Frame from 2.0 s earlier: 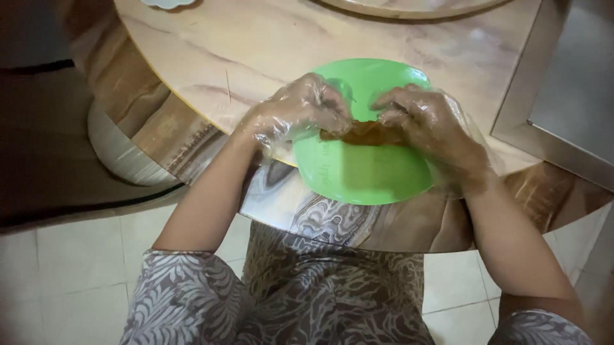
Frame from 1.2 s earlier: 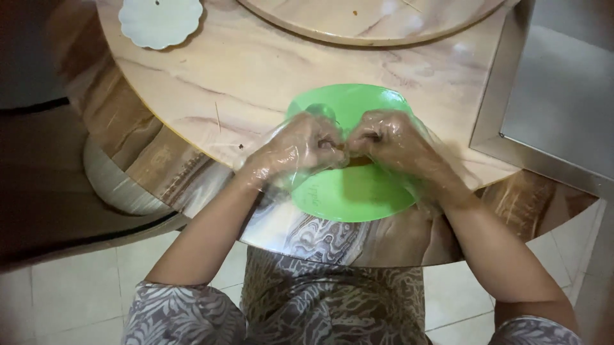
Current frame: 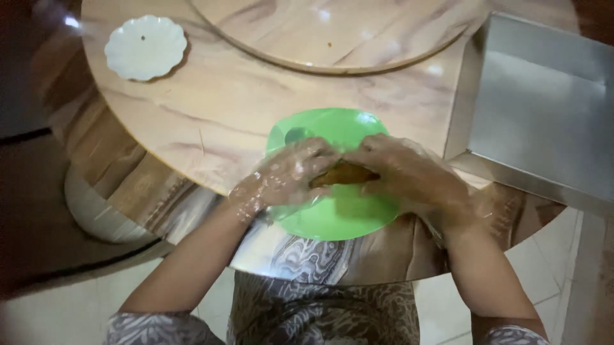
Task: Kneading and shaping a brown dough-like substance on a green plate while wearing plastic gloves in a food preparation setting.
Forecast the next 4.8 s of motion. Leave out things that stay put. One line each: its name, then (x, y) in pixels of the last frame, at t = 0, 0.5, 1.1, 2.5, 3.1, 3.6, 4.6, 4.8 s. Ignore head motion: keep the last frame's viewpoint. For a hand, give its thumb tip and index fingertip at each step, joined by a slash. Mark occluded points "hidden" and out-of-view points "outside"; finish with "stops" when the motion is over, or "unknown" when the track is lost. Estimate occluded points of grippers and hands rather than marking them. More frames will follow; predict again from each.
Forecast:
brown dough: (343, 174) (343, 173) (332, 178) (335, 178) (331, 178) (334, 184) (341, 181) (327, 184)
left hand: (330, 191)/(338, 156) (335, 181)/(332, 169) (305, 201)/(318, 178) (336, 196)/(342, 165) (326, 206)/(339, 148) (327, 186)/(328, 175) (331, 190)/(340, 170) (321, 200)/(332, 173)
right hand: (360, 194)/(345, 167) (348, 183)/(334, 164) (345, 207)/(317, 161) (341, 197)/(332, 167) (358, 178)/(342, 152) (344, 181)/(342, 182) (345, 193)/(333, 171) (333, 211)/(320, 159)

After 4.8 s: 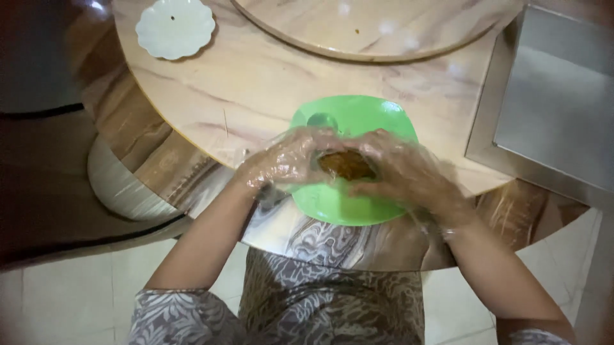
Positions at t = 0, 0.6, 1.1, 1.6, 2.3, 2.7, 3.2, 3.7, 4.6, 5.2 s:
brown dough: (345, 166) (350, 165) (362, 160) (357, 175) (350, 174) (346, 152) (353, 151) (359, 144) (362, 151) (351, 151)
left hand: (339, 181)/(351, 156) (334, 177)/(339, 162) (337, 174)/(340, 162) (342, 182)/(348, 172) (345, 184)/(343, 169) (336, 164)/(343, 151) (335, 156)/(339, 156) (352, 150)/(345, 142) (340, 157)/(339, 143) (350, 157)/(352, 147)
right hand: (350, 193)/(340, 141) (357, 181)/(351, 141) (377, 164)/(369, 153) (388, 172)/(374, 173) (355, 182)/(341, 153) (355, 157)/(354, 145) (347, 161)/(352, 149) (352, 158)/(350, 132) (375, 135)/(370, 116) (357, 157)/(358, 148)

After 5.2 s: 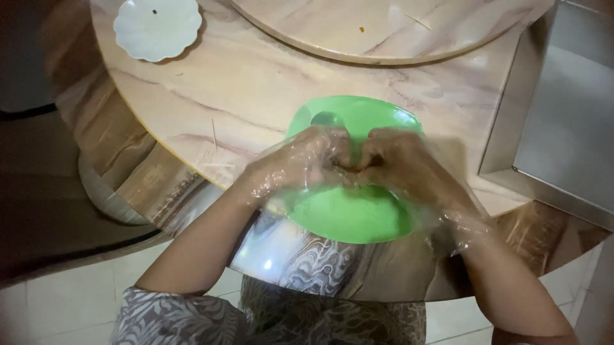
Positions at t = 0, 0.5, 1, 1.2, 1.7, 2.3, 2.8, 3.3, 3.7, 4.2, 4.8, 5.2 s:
brown dough: (351, 174) (354, 173) (351, 173) (335, 180) (333, 176) (350, 170) (352, 175) (353, 173) (354, 175) stops
left hand: (350, 184)/(353, 171) (326, 178)/(338, 167) (318, 176)/(338, 164) (329, 178)/(344, 168) (329, 172)/(337, 172) (343, 201)/(352, 176) (336, 198)/(347, 170) (328, 187)/(341, 168) (345, 192)/(356, 173) (353, 195)/(348, 180) (334, 187)/(337, 178) (329, 196)/(334, 179)
right hand: (358, 180)/(359, 171) (384, 192)/(374, 169) (371, 189)/(364, 165) (355, 190)/(339, 171) (352, 183)/(350, 189) (344, 189)/(346, 173) (356, 187)/(356, 165) (368, 193)/(355, 161) (364, 185)/(351, 157) (357, 199)/(355, 186) (385, 176)/(374, 164) (379, 178)/(372, 164)

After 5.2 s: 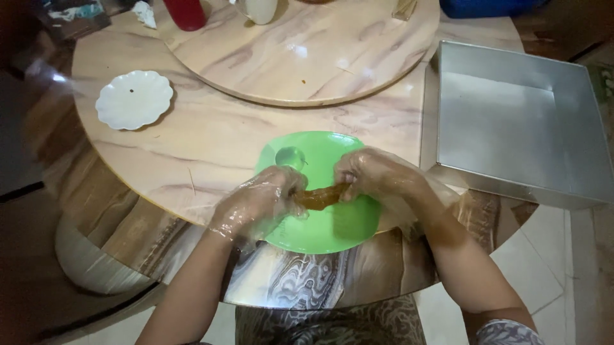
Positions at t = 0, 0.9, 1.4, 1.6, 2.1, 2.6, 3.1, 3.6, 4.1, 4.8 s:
brown dough: (321, 196) (319, 195) (315, 187) (305, 186) (314, 181) (312, 175) (314, 172) (313, 181) (311, 193) (313, 199)
left hand: (299, 214)/(302, 200) (312, 214)/(328, 187) (317, 195)/(313, 179) (316, 200)/(314, 187) (314, 196)/(319, 189) (317, 188)/(317, 190) (315, 187)/(320, 184) (320, 198)/(328, 183) (322, 211)/(330, 173) (316, 212)/(321, 197)
right hand: (341, 194)/(333, 184) (317, 205)/(314, 191) (310, 184)/(310, 191) (309, 191)/(304, 182) (328, 185)/(323, 179) (339, 174)/(315, 158) (327, 174)/(313, 165) (321, 193)/(307, 159) (302, 201)/(291, 169) (314, 209)/(318, 207)

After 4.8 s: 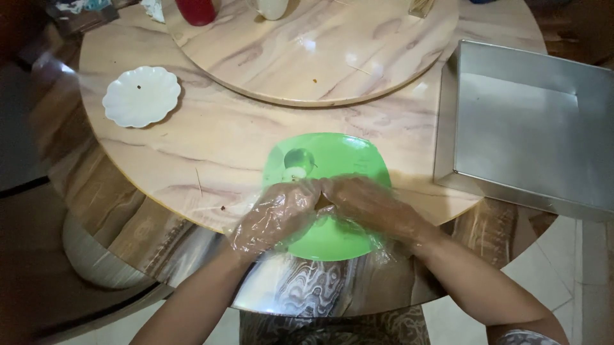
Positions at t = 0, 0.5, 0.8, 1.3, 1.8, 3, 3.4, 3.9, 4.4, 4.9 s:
brown dough: (323, 201) (323, 187) (337, 181) (325, 185) (337, 178) (331, 194) (329, 196) (326, 193) (329, 197) (329, 204)
left hand: (326, 215)/(331, 199) (328, 203)/(322, 191) (332, 180)/(333, 184) (342, 197)/(348, 175) (328, 190)/(331, 186) (304, 197)/(307, 186) (334, 213)/(331, 184) (323, 206)/(327, 185) (327, 211)/(329, 198) (305, 207)/(307, 196)
right hand: (324, 211)/(328, 209) (333, 196)/(325, 190) (328, 196)/(317, 166) (334, 195)/(317, 178) (351, 180)/(335, 170) (360, 199)/(351, 189) (342, 216)/(340, 194) (331, 205)/(328, 191) (329, 208)/(329, 205) (352, 220)/(349, 208)

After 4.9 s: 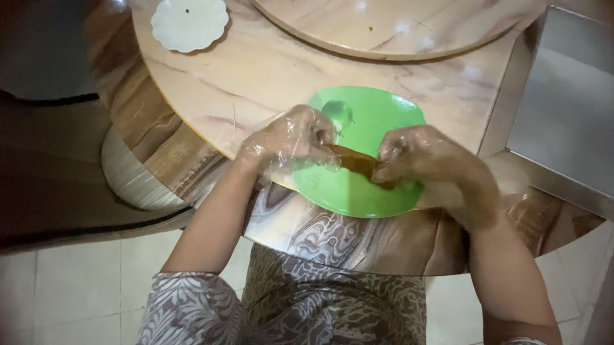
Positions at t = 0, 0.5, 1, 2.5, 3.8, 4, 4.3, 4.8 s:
left hand: (331, 161)/(335, 149) (359, 195)/(331, 167) (354, 176)/(352, 160) (335, 172)/(353, 151) (353, 164)/(358, 146) stops
right hand: (378, 181)/(376, 169) (365, 191)/(347, 149) (346, 179)/(352, 153) (372, 186)/(360, 151) (367, 165)/(359, 143) (367, 160)/(362, 145) (367, 146)/(365, 141) (350, 162)/(351, 146)

